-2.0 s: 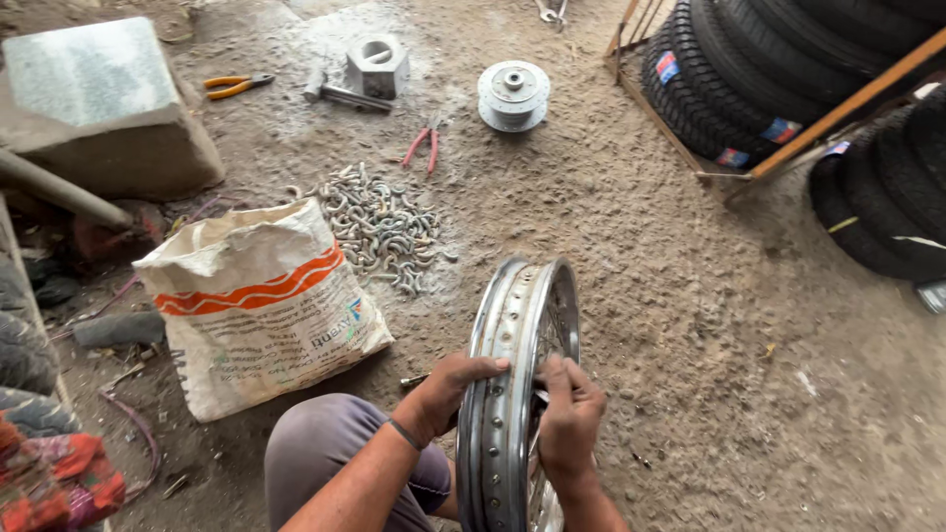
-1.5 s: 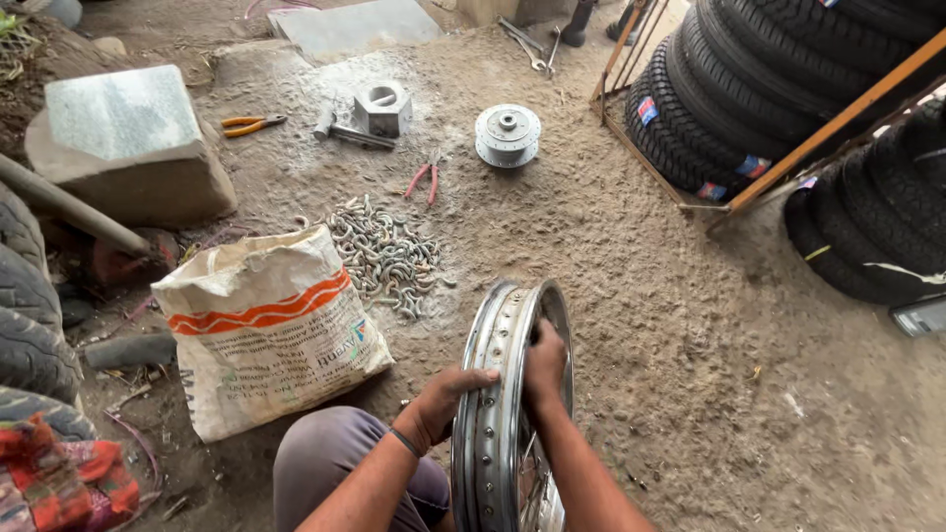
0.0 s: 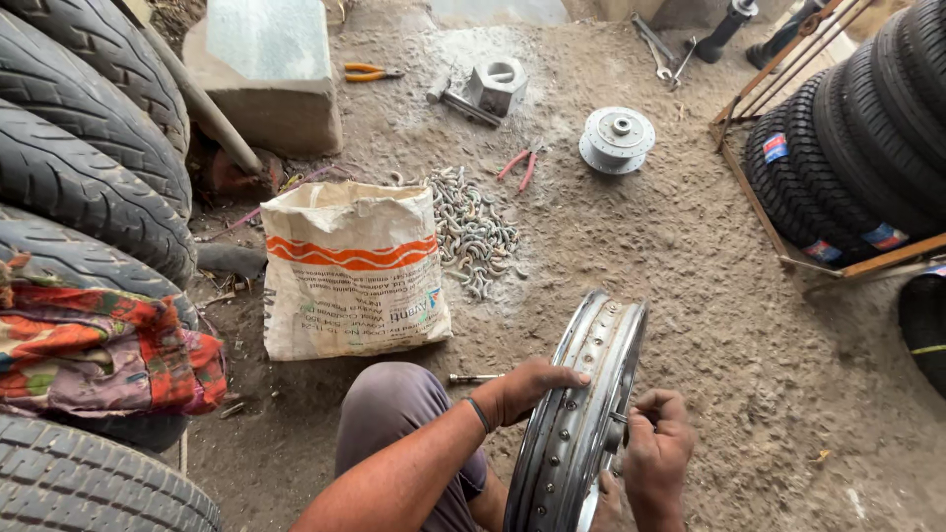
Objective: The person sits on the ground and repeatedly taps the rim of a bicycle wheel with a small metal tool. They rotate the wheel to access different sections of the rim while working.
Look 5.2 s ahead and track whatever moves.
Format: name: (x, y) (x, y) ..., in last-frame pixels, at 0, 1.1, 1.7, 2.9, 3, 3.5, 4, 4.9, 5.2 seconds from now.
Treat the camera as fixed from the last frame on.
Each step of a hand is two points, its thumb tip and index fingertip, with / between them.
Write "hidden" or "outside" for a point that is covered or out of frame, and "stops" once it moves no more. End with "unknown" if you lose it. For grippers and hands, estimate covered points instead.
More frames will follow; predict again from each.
small metal tool: (627, 418) hidden hidden (623, 356) (638, 392) (642, 399) (639, 416) (628, 432) (638, 376)
right hand: (641, 413)/(646, 410) (619, 357)/(622, 352) (618, 353)/(610, 345) (620, 353)/(616, 350) (621, 388)/(617, 391) (620, 399)/(623, 401) (622, 401)/(626, 402) (609, 414)/(610, 412) (617, 375)/(616, 369)

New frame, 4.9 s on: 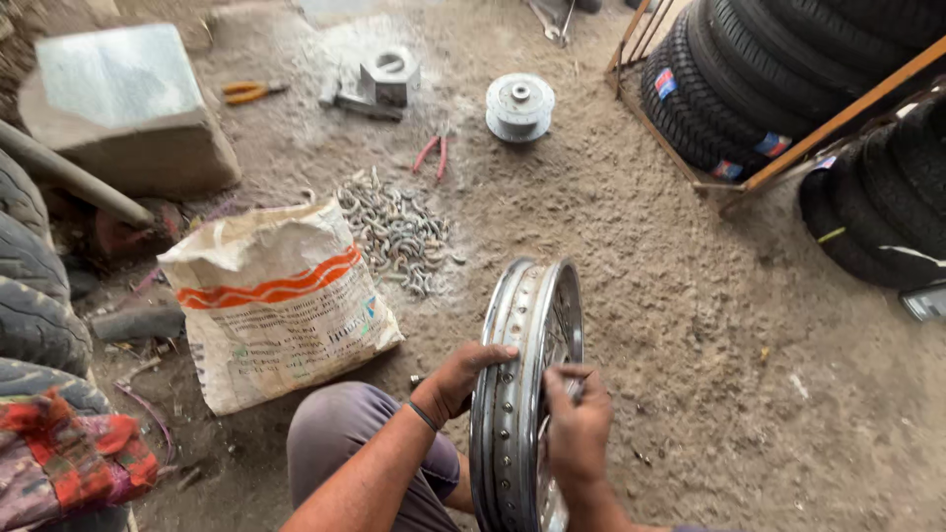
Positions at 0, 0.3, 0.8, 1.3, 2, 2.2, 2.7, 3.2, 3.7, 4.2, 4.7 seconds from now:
chrome spoked wheel rim: (525, 396) (528, 393) (530, 398) (527, 395) (529, 395) (530, 399) (622, 398) (639, 389) (632, 394) (637, 409) (642, 397)
small metal tool: (573, 389) (571, 332) (580, 354) (568, 347) (563, 392) (568, 328) (703, 334) (743, 355) (735, 348) stops
left hand: (511, 351)/(529, 361) (515, 348)/(529, 358) (516, 348)/(529, 360) (513, 348)/(528, 360) (511, 347)/(527, 363) (521, 350)/(534, 360) (632, 352)/(656, 369) (662, 400)/(681, 394) (670, 389)/(677, 371) (671, 398)/(677, 381) (669, 395)/(674, 381)
right hand: (552, 377)/(554, 374) (552, 337)/(550, 332) (556, 353)/(558, 357) (552, 352)/(551, 344) (548, 379)/(549, 378) (558, 338)/(551, 337) (681, 327)/(694, 328) (719, 348)/(727, 350) (711, 338)/(717, 343) stops

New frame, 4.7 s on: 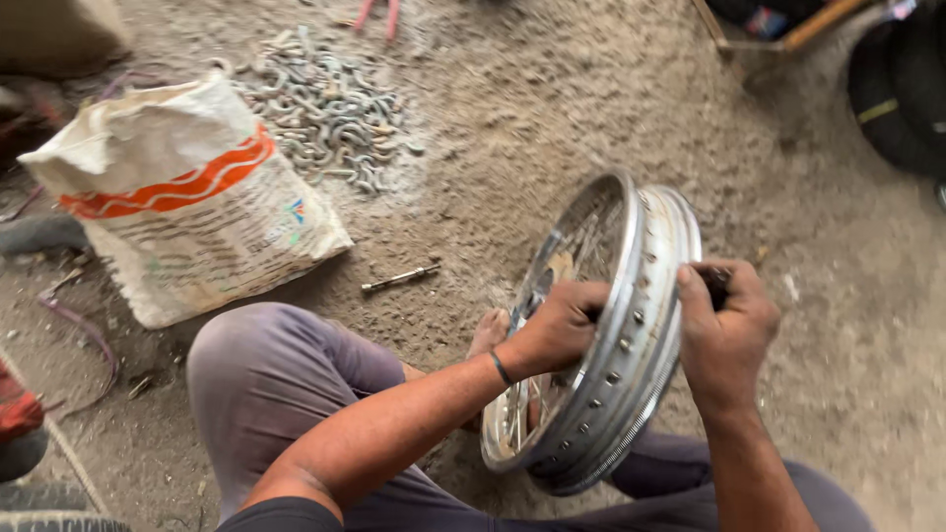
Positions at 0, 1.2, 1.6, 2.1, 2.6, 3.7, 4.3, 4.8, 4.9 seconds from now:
chrome spoked wheel rim: (594, 332) (606, 329) (603, 324) (608, 318) (605, 324) stops
small metal tool: (712, 281) (697, 315) (693, 321) (699, 317) (689, 322) (694, 324) stops
right hand: (681, 270)/(687, 273) (642, 328)/(649, 310) (643, 325)/(646, 305) (636, 327)/(646, 307) (633, 328)/(643, 308) (636, 325)/(646, 307) (636, 331)/(647, 311) (635, 328)/(637, 311) (640, 328)/(639, 309)

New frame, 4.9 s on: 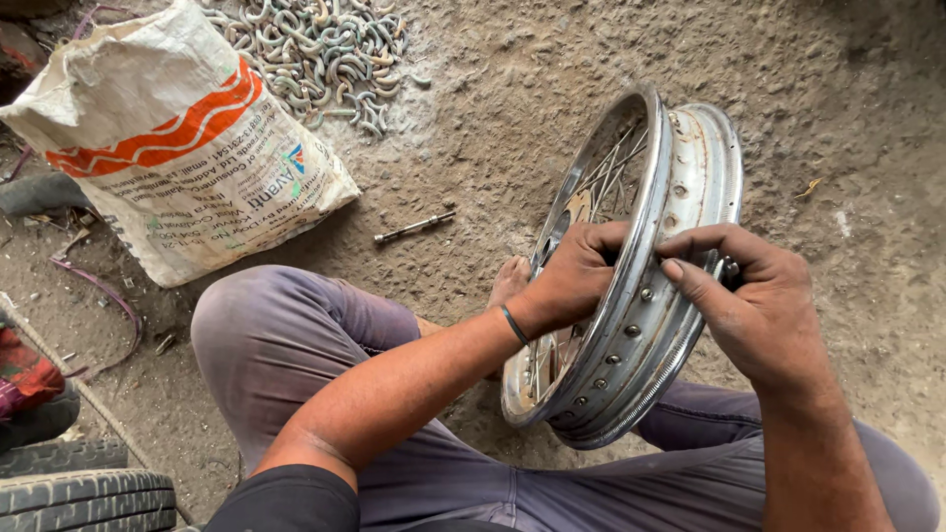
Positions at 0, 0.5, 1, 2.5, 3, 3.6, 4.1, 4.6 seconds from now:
chrome spoked wheel rim: (625, 269) (625, 272) (624, 290) (523, 298) (517, 304) (519, 310) (516, 313) (524, 309)
small metal tool: (730, 269) (732, 273) (714, 273) hidden (630, 299) (611, 300) stops
left hand: (655, 269)/(665, 250) (629, 202)/(635, 176) (639, 260)/(648, 244) (479, 256)/(467, 250) (485, 259)/(471, 256) (488, 265)/(481, 254) (482, 263)/(481, 250) (486, 266)/(461, 254)
right hand: (669, 269)/(669, 247) (698, 238)/(729, 208) (694, 242)/(717, 211) (633, 286)/(631, 283) (609, 302)/(613, 286) (626, 281)/(612, 296) (625, 285)/(613, 295) (622, 293)/(613, 299)

